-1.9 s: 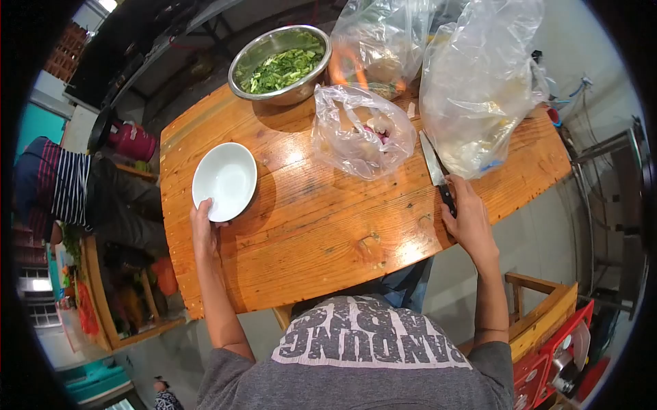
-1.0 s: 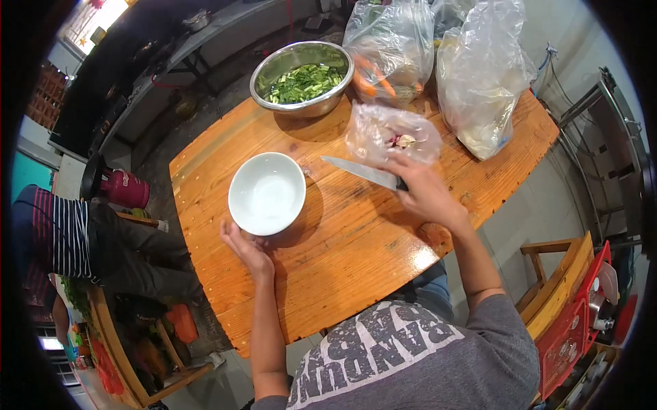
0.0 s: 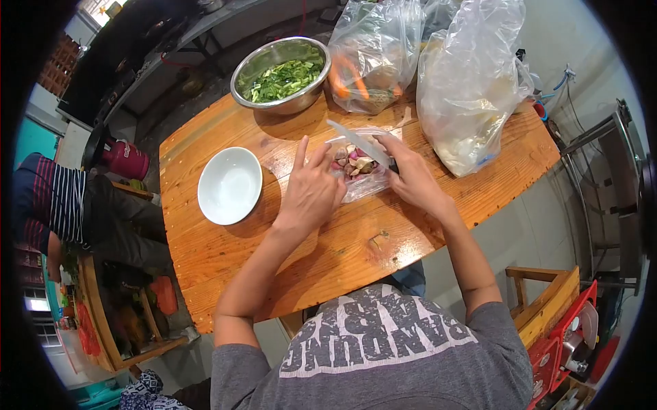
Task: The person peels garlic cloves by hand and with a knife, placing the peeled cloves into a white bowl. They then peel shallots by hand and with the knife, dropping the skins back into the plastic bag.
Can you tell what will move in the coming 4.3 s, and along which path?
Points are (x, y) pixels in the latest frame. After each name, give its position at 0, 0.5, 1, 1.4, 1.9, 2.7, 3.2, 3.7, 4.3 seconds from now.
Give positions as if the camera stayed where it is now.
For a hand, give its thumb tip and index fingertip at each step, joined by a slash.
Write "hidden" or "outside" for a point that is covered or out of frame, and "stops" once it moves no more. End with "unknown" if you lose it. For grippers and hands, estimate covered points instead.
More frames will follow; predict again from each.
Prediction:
black-handled knife: (372, 151) (398, 119) (543, 202) (556, 302) (411, 152) (394, 164) (378, 172) (400, 166) (361, 190)
garlic clove: hidden hidden hidden hidden (313, 145) (331, 153) (330, 164) (320, 173) (351, 207)
left hand: (343, 181)/(328, 175) (358, 166)/(346, 153) (345, 165)/(341, 149) (347, 165)/(341, 149) (307, 147)/(310, 140) (332, 155)/(331, 149) (333, 167)/(331, 161) (308, 176)/(317, 171) (349, 206)/(351, 199)
right hand: (392, 165)/(381, 135) (400, 141)/(393, 128) (530, 224)/(527, 235) (539, 328)/(521, 343) (407, 185)/(399, 144) (393, 182)/(394, 138) (386, 192)/(377, 164) (403, 172)/(387, 170) (358, 218)/(358, 209)

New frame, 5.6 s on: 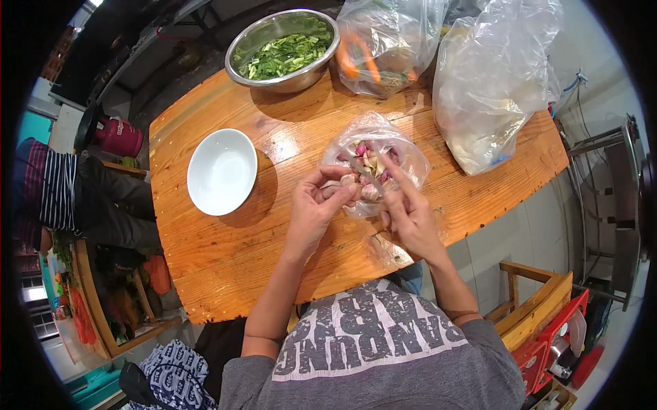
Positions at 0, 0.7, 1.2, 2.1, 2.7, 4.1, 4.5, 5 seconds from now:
black-handled knife: (374, 181) (358, 191) (358, 188) (370, 182) (376, 181) (357, 187) (365, 198) (363, 195)
garlic clove: (349, 181) (350, 181) (360, 185) (357, 189) (357, 200) (346, 185) stops
left hand: (350, 184)/(350, 167) (349, 190)/(353, 176) (359, 193)/(362, 184) (351, 194)/(353, 181) (355, 203)/(354, 176) (350, 193)/(344, 171) (351, 192)/(345, 175) (351, 194)/(346, 179)
right hand: (387, 194)/(380, 166) (369, 204)/(363, 178) (370, 200)/(365, 189) (384, 185)/(373, 192) (387, 181)/(373, 183) (373, 200)/(355, 187) (381, 197)/(361, 184) (376, 197)/(356, 185)

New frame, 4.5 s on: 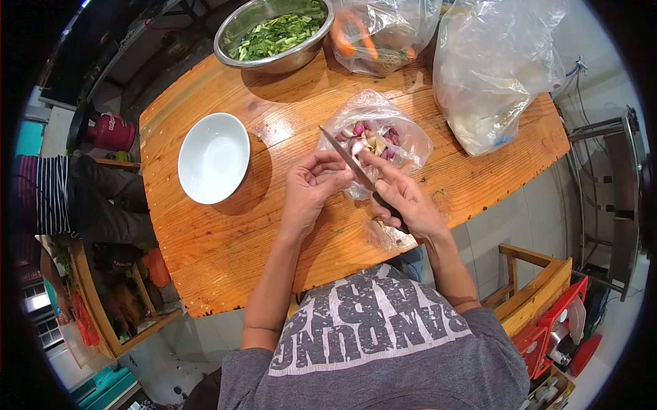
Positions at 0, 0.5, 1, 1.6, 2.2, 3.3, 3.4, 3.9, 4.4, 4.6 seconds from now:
right hand: (382, 179)/(360, 165) (376, 179)/(354, 166) (381, 178)/(360, 167) (382, 176)/(361, 168) (380, 173)/(361, 166) (369, 185)/(356, 161) (369, 187)/(355, 164) (371, 182)/(356, 161) (376, 176)/(358, 160) (379, 176)/(362, 158)

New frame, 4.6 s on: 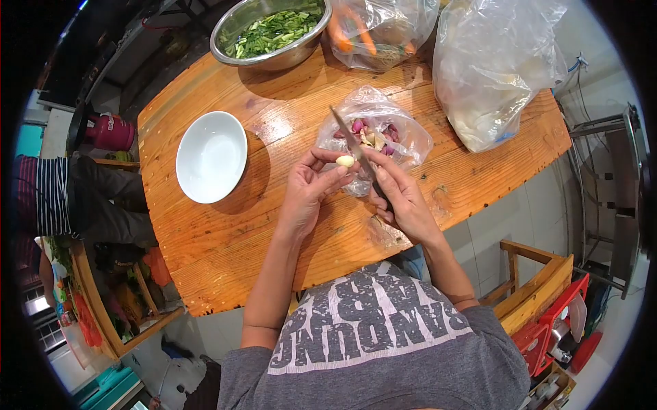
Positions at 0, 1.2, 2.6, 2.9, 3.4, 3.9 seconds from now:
black-handled knife: (365, 165) (360, 171) (368, 172) (366, 176) (376, 167) (382, 151)
garlic clove: (345, 161) (348, 167) (344, 165) (345, 166) (346, 166) (193, 156)
left hand: (343, 168)/(339, 157) (347, 175)/(344, 161) (342, 171)/(344, 157) (344, 172)/(344, 157) (344, 172)/(343, 157) (197, 162)/(189, 147)
right hand: (378, 173)/(361, 155) (373, 182)/(355, 162) (382, 178)/(363, 157) (381, 175)/(360, 158) (390, 174)/(369, 155) (383, 167)/(393, 158)

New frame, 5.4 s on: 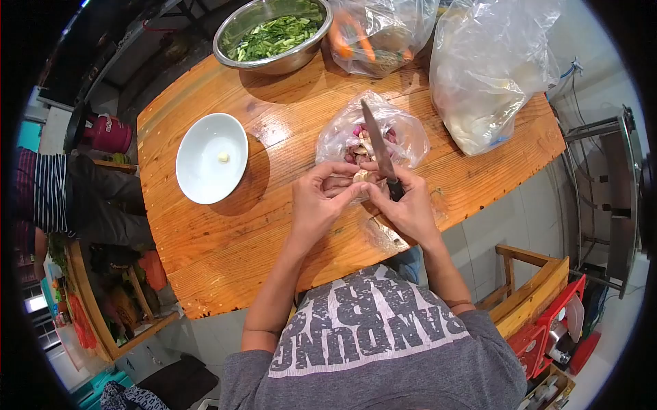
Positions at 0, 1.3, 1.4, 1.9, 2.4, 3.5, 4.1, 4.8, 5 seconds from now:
black-handled knife: (384, 162) (385, 178) (364, 180) (360, 183) (358, 179) (377, 164) (374, 173) (368, 180) (370, 178)
garlic clove: (361, 177) (349, 168) (344, 166) (353, 171) (362, 176) (362, 178) (359, 180) (349, 166) (351, 165)
left hand: (358, 184)/(360, 169) (351, 175)/(350, 160) (350, 177)/(349, 161) (350, 184)/(350, 166) (360, 187)/(360, 176) (356, 179)/(357, 163) (353, 181)/(354, 164) (350, 172)/(345, 157) (350, 173)/(346, 158)
right hand: (368, 187)/(366, 169) (383, 177)/(379, 150) (378, 186)/(372, 156) (371, 194)/(362, 172) (371, 190)/(368, 177) (393, 163)/(385, 177) (389, 171)/(378, 183) (380, 182)/(360, 165) (382, 179)/(360, 166)

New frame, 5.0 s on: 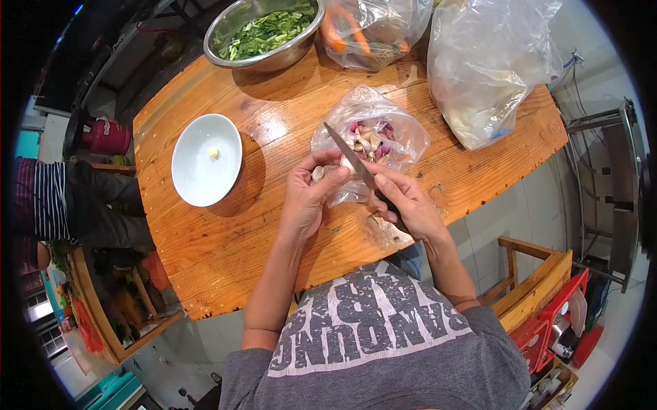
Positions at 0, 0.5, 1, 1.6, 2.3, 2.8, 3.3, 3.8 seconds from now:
black-handled knife: (366, 176) (368, 165) (375, 162) (371, 171) (380, 171) (391, 159) (386, 163) (373, 171)
garlic clove: (347, 163) (349, 168) (349, 168) (354, 173) (354, 174) (332, 160) (333, 181) hidden
left hand: (346, 171)/(341, 155) (341, 172)/(339, 154) (348, 171)/(341, 151) (353, 177)/(351, 166) (359, 183)/(355, 167) (327, 157)/(333, 154) (334, 172)/(337, 170) (290, 151)/(294, 148)
right hand: (379, 177)/(357, 164) (383, 174)/(364, 159) (388, 169)/(371, 157) (388, 174)/(366, 167) (394, 166)/(380, 179) (394, 169)/(378, 160) (387, 173)/(392, 161) (381, 185)/(384, 154)

